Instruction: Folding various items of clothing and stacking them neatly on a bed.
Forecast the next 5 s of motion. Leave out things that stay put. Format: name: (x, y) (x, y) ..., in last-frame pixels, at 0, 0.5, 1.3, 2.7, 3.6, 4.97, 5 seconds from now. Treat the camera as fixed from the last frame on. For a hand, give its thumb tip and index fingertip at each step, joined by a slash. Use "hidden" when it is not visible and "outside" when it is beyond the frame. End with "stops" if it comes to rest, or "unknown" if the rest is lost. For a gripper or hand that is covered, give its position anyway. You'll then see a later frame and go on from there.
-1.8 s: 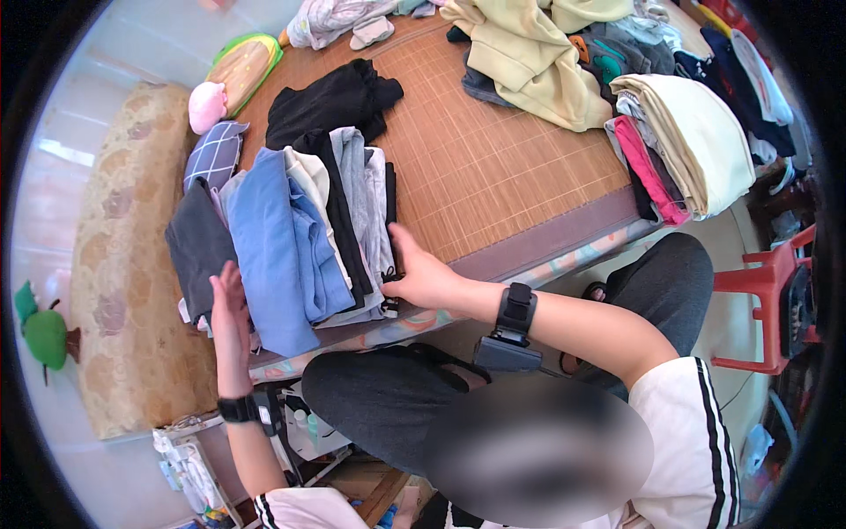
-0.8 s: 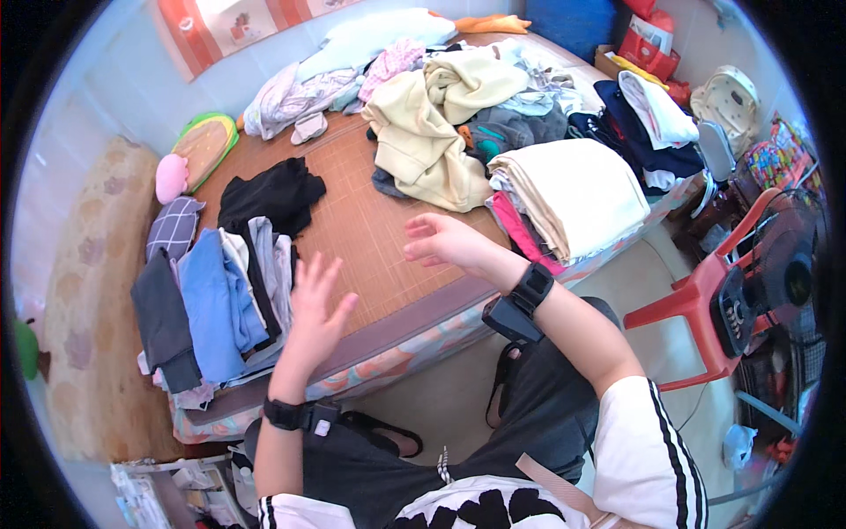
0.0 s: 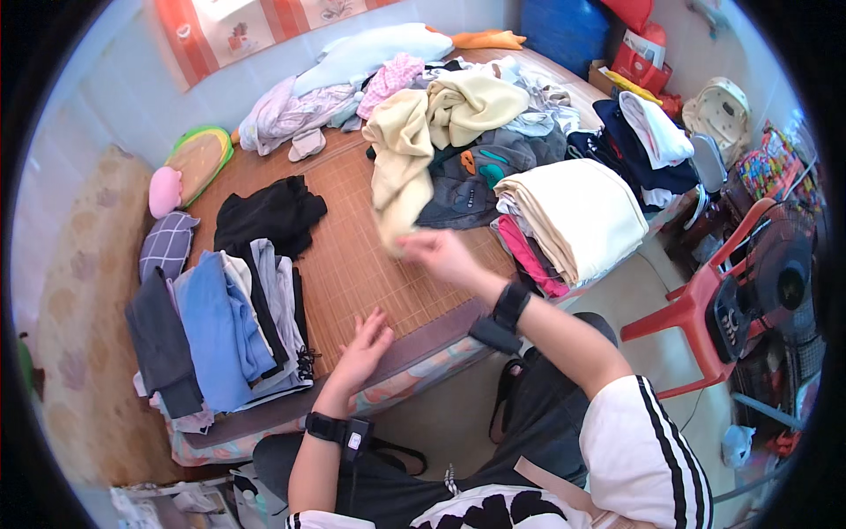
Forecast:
pale yellow sweatpants: (412, 139) (391, 191) (394, 198) (443, 357) (368, 256) (402, 280) (409, 276)
left hand: (397, 341)/(388, 318) (386, 321)/(397, 306) (459, 389)/(448, 344) (377, 340)/(384, 318) (402, 354)/(353, 303) (451, 366)/(453, 318) (459, 375)/(466, 324)
right hand: (407, 248)/(398, 243) (411, 412)/(398, 413) (417, 129)/(411, 143) (510, 396)/(528, 286) (395, 279)/(425, 204) (425, 314)/(424, 240) (426, 318)/(421, 243)

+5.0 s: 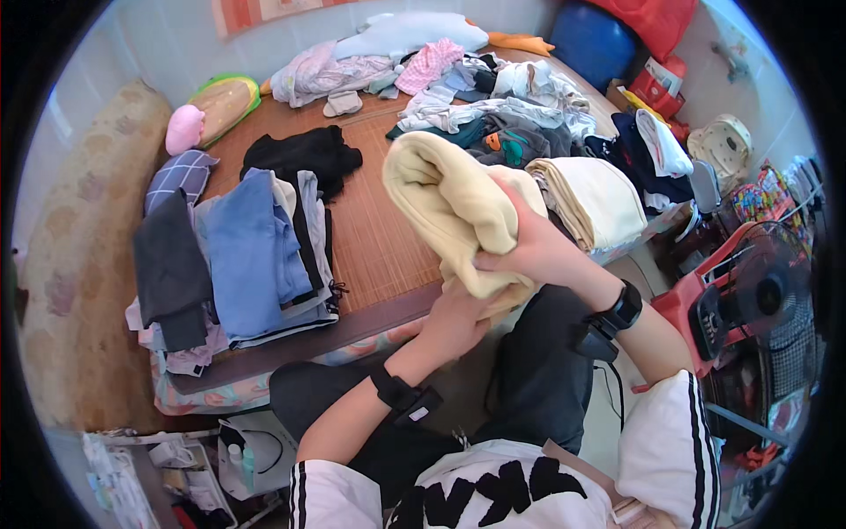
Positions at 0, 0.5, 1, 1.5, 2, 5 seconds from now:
pale yellow sweatpants: (465, 214) (467, 252) (484, 287) (498, 378) (567, 293) (407, 277)
left hand: (481, 323)/(495, 275) (454, 217)/(451, 198) (402, 227)/(463, 207) (525, 321)/(537, 245) (479, 317)/(444, 237) (62, 320)/(61, 303)
right hand: (481, 249)/(481, 187) (482, 222)/(474, 178) (532, 314)/(489, 246) (568, 328)/(518, 258) (707, 90)/(661, 3) unknown

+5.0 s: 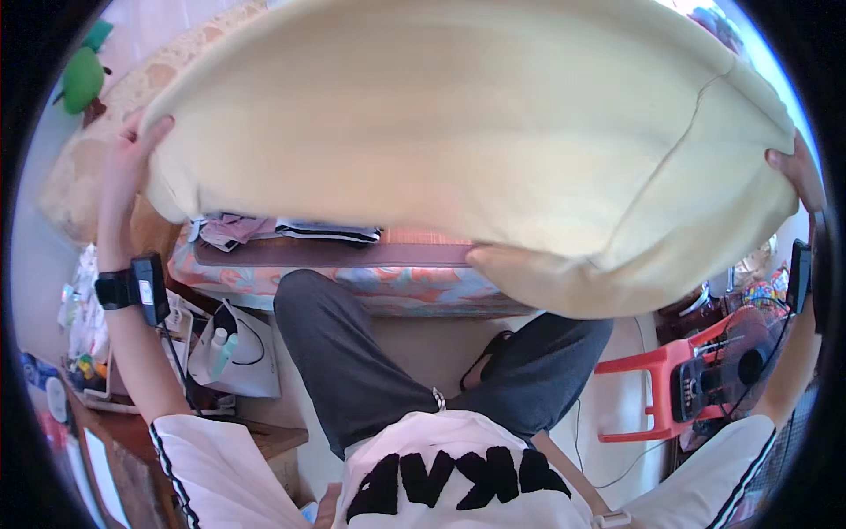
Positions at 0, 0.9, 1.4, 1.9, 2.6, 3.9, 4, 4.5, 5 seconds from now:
pale yellow sweatpants: (476, 145) (438, 207) (494, 235) (494, 265) (505, 279) (478, 211) (481, 215) (488, 236) (489, 246)
left hand: (160, 118)/(162, 111) (123, 214)/(128, 198) (177, 73)/(205, 42) (430, 186)/(454, 150) (506, 301)/(521, 283) (451, 276)/(432, 229) (447, 273)/(435, 230) (433, 281)/(421, 239) (439, 297)/(428, 285)
right hand: (769, 149)/(762, 115) (574, 245)/(570, 229) (557, 334)/(547, 321) (572, 363)/(566, 348) (591, 375)/(588, 355) (539, 226)/(543, 193) (548, 242)/(559, 217) (549, 281)/(555, 279) (511, 199)/(520, 176)

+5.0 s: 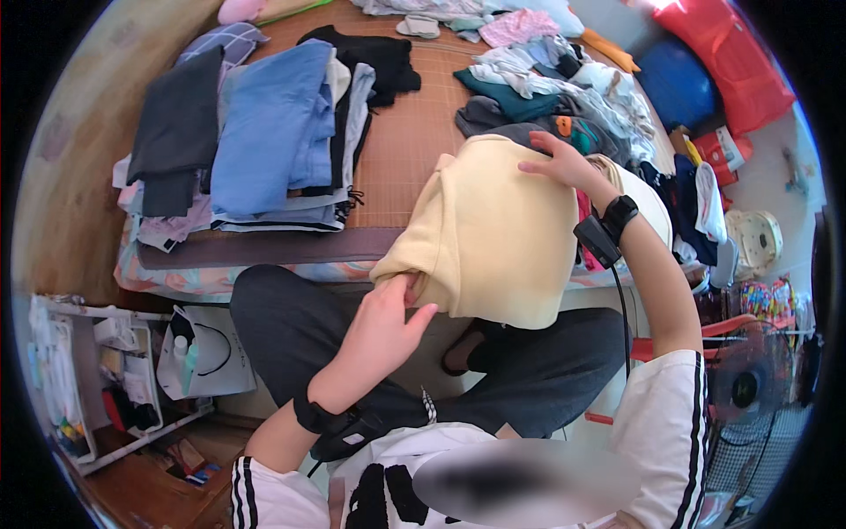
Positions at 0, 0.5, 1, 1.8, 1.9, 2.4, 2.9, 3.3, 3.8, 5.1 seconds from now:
pale yellow sweatpants: (492, 231) (503, 240) (604, 215) (756, 290) (756, 291) (764, 230) (688, 301) (681, 304) (715, 327) (494, 225)
left hand: (427, 308)/(413, 288) (452, 306)/(430, 263) (482, 272)/(460, 216) (617, 359)/(647, 230) (571, 398)/(618, 328) (547, 386)/(573, 301) (750, 309)/(740, 235) (729, 288)/(678, 217) (764, 359)/(758, 226) (408, 304)/(416, 289)
right hand: (520, 166)/(531, 134) (562, 181)/(548, 163) (739, 146)/(715, 102) unknown

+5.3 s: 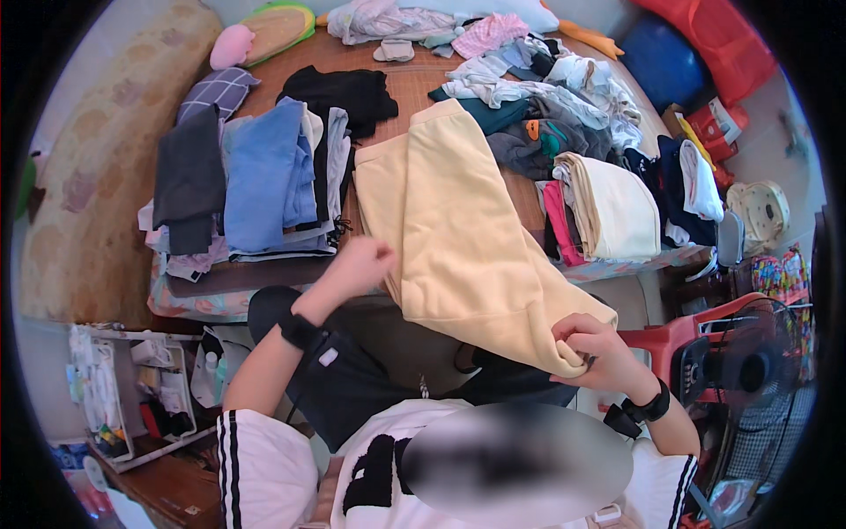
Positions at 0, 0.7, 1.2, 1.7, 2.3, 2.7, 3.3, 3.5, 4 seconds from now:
pale yellow sweatpants: (465, 245) (472, 255) (475, 260) (458, 250) (434, 187) (437, 200) (438, 217) (427, 214) (433, 233)
left hand: (397, 262)/(390, 265) (419, 180)/(414, 153) (418, 200)/(405, 163) (446, 299)/(461, 268) (383, 223)/(409, 220) (412, 259)/(392, 227) (394, 242)/(362, 175) (451, 263)/(427, 206) (350, 260)/(345, 249)
right hand: (556, 381)/(569, 355) (535, 405)/(541, 393) (542, 410)/(546, 394) (601, 312)/(589, 267) (407, 105)/(412, 90) (470, 144)/(478, 119) (500, 193)/(508, 156) (441, 207)/(448, 157) (459, 247)/(487, 207)

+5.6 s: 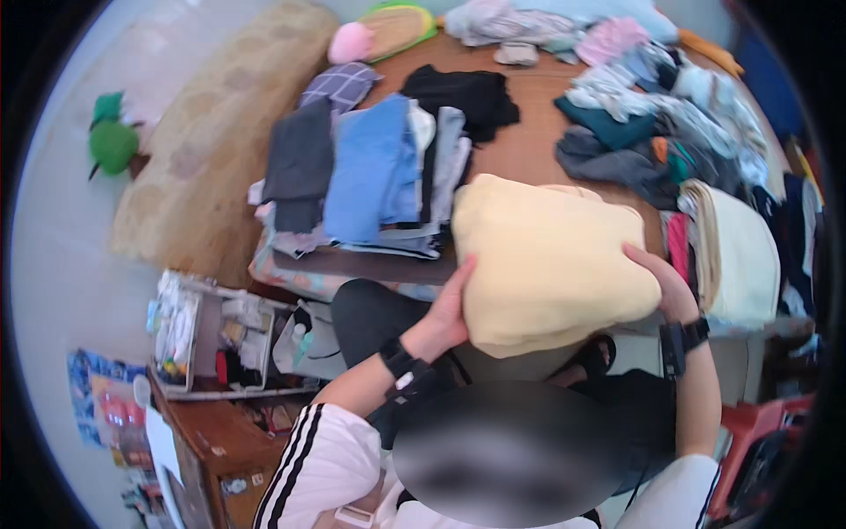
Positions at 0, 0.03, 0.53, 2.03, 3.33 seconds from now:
pale yellow sweatpants: (553, 262) (554, 261) (580, 194) (233, 155) (285, 154)
left hand: (471, 255)/(496, 258) (470, 256)/(497, 259) (437, 227)/(502, 211) (185, 220)/(211, 181) (304, 188)/(285, 165)
right hand: (630, 247)/(609, 252) (632, 247)/(610, 250) (701, 274)/(678, 254) (280, 105)/(287, 98) (399, 150)/(400, 130)

